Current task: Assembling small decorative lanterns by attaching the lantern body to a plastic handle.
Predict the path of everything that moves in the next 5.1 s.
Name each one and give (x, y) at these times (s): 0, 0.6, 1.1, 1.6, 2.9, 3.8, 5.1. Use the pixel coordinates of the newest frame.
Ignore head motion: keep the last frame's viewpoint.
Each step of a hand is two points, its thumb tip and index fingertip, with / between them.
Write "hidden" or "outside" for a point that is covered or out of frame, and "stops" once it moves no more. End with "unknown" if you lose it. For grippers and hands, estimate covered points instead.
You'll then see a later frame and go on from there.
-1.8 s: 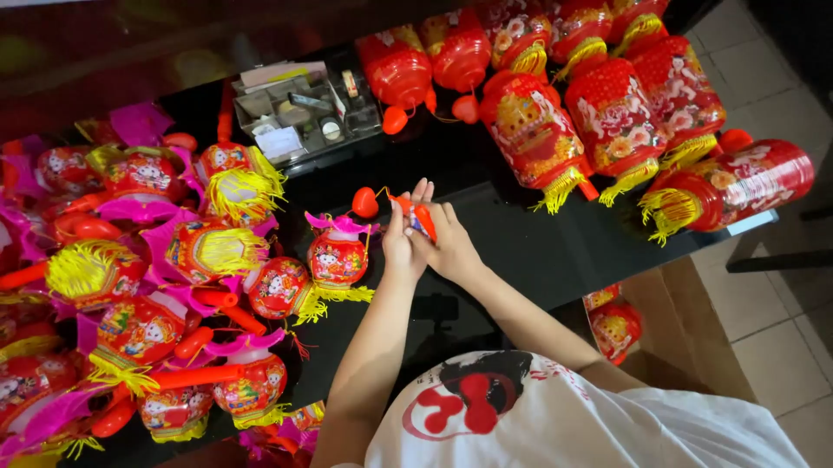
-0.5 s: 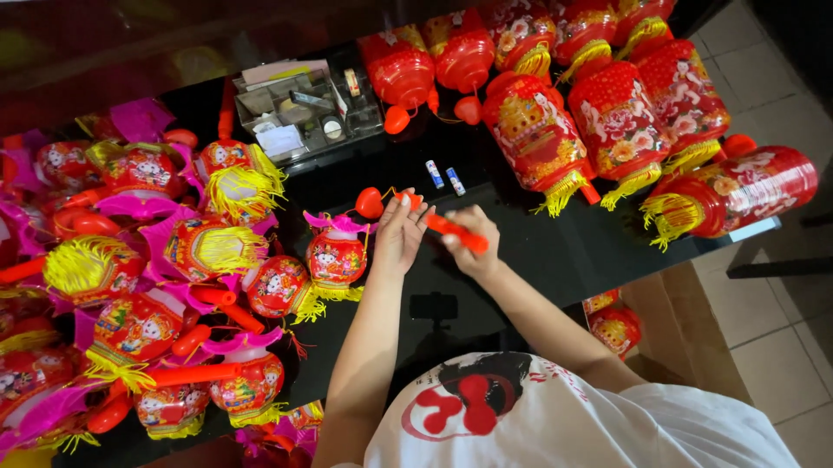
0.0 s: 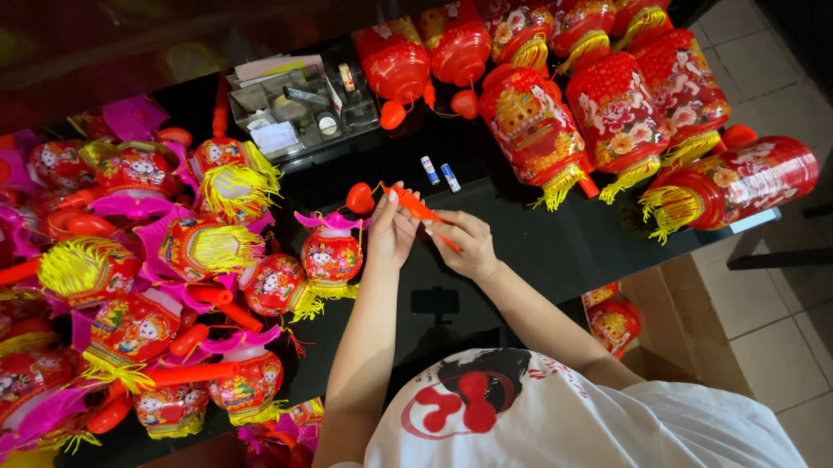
small red lantern with pink roof and red handle: (333, 251) (333, 251) (332, 250) (332, 250) (332, 250) (335, 250) (348, 241)
left hand: (392, 193)/(399, 185) (399, 198)/(401, 185) (402, 197)/(400, 181) (405, 197)/(400, 177) (408, 197)/(404, 181) (417, 204)/(411, 184) (452, 253)/(439, 217)
right hand: (429, 229)/(427, 226) (432, 230)/(441, 218) (435, 228)/(443, 213) (439, 220)/(440, 217) (440, 214)/(437, 208) (433, 224)/(441, 208) (447, 217)/(447, 207)

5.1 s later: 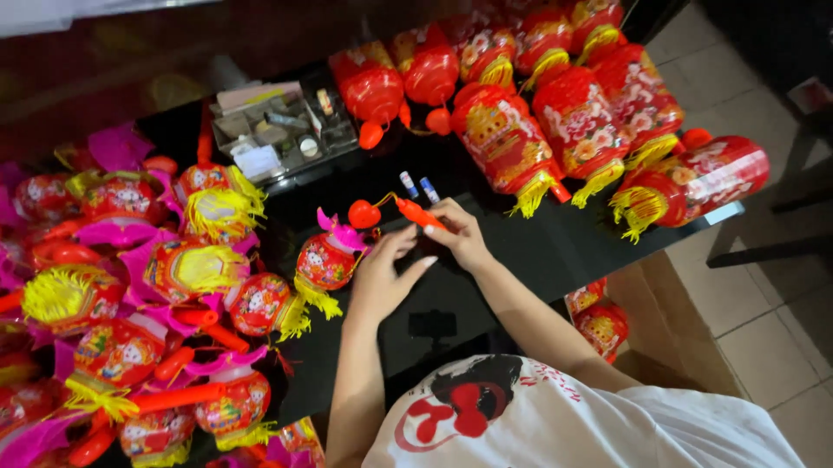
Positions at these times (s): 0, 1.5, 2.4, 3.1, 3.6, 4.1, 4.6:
small red lantern with pink roof and red handle: (329, 256) (651, 289) (591, 293) (593, 296) (662, 284) (565, 346) (311, 458)
left hand: (430, 262)/(415, 228) (533, 277)/(509, 226) (487, 259)/(482, 238) (487, 262)/(487, 245) (494, 274)/(486, 242) (534, 397)/(544, 280) (339, 459)/(306, 364)
right hand: (424, 229)/(424, 219) (650, 304)/(672, 296) (576, 302)/(589, 305) (586, 296)/(602, 294) (665, 317)/(663, 298) (597, 304)/(597, 302) (368, 277)/(364, 260)

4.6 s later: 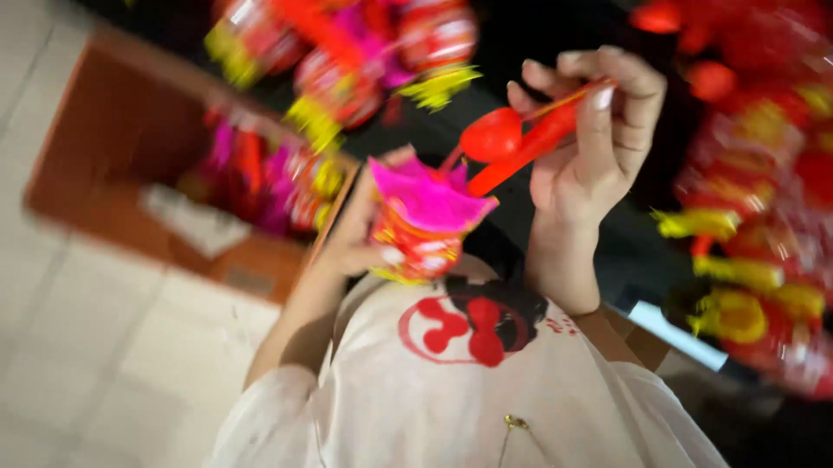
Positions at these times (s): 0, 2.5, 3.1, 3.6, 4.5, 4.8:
small red lantern with pink roof and red handle: (423, 224) outside hidden hidden hidden hidden
small red lantern with pink roof and red handle: (436, 29) outside (596, 93) (585, 127) (578, 116) (568, 120)
left hand: (398, 255)/(403, 159) (411, 93)/(366, 30) (502, 32)/(499, 57) (619, 101)/(591, 129) (572, 99)/(594, 88) (583, 142)/(609, 73)
right hand: (597, 94)/(601, 74) outside (610, 140)/(629, 67) (565, 142)/(589, 111) (554, 173)/(587, 129) (599, 141)/(616, 116)

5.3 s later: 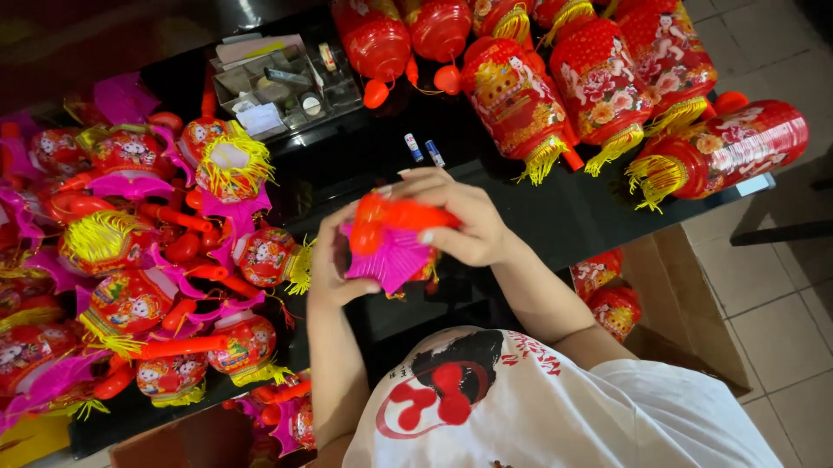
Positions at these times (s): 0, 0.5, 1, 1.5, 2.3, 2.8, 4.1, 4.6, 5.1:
small red lantern with pink roof and red handle: (391, 250) (381, 211) (360, 198) (378, 207) (382, 203) (381, 225) (382, 187) (392, 182) (382, 183)
left hand: (386, 290)/(355, 201) (383, 242)/(360, 198) (373, 222)/(342, 190) (397, 240)/(358, 196) (411, 252)/(362, 198) (357, 214)/(356, 200) (374, 215)/(334, 190) (343, 214)/(342, 202) (381, 213)/(354, 204)
right hand: (419, 233)/(404, 208) (430, 154)/(419, 141) (425, 167)/(404, 164) (410, 186)/(413, 182) (396, 225)/(393, 177) (404, 237)/(385, 171) (390, 207)/(412, 143) (409, 198)/(420, 142) (395, 205)/(418, 140)

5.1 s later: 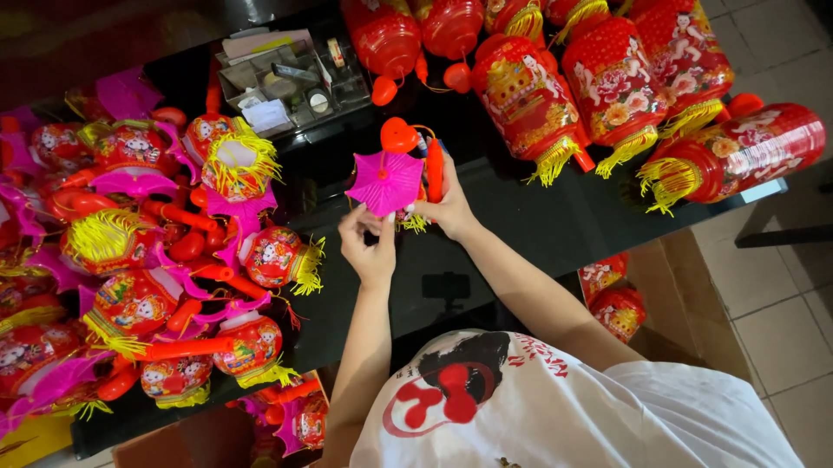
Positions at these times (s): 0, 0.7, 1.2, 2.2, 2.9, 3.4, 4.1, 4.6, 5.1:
small red lantern with pink roof and red handle: (389, 186) (394, 230) (396, 217) (368, 208) (360, 189) (366, 190) (420, 212) (358, 194) (371, 197)
left hand: (388, 216)/(361, 207) (370, 217)/(375, 205) (358, 215)/(359, 194) (356, 218)/(351, 191) (322, 199)/(354, 174) (347, 200)/(350, 176) (417, 224)/(379, 181) (358, 211)/(354, 187) (359, 212)/(353, 185)
right hand: (403, 209)/(427, 142) (418, 240)/(409, 153) (421, 229)/(412, 152) (429, 176)/(415, 165) (426, 178)/(409, 177) (435, 166)/(407, 170) (463, 179)/(439, 163) (435, 167)/(412, 161) (441, 163)/(414, 167)

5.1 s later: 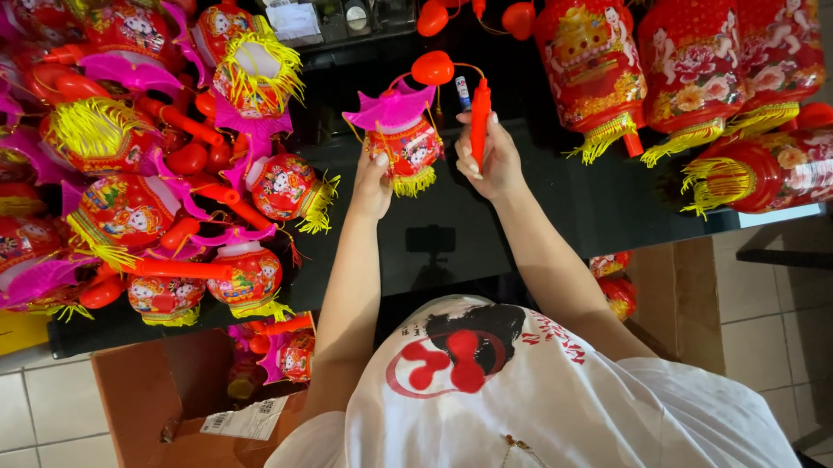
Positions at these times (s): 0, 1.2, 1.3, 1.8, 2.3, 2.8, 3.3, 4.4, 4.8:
small red lantern with pink roof and red handle: (402, 140) (404, 150) (406, 152) (420, 152) (442, 203) (445, 208) (428, 165) (395, 164) (422, 162)
left hand: (386, 155)/(383, 123) (370, 148)/(406, 136) (362, 142)/(415, 136) (381, 147)/(431, 148) (426, 226)/(436, 175) (439, 237)/(435, 190) (402, 198)/(396, 153) (360, 154)/(404, 149) (415, 162)/(400, 147)
right hand: (490, 116)/(458, 116) (487, 123)/(458, 137) (485, 126)/(460, 140) (473, 129)/(451, 137) (482, 211)/(474, 178) (488, 215)/(484, 192) (495, 175)/(478, 161) (502, 145)/(472, 162) (466, 162)/(447, 161)

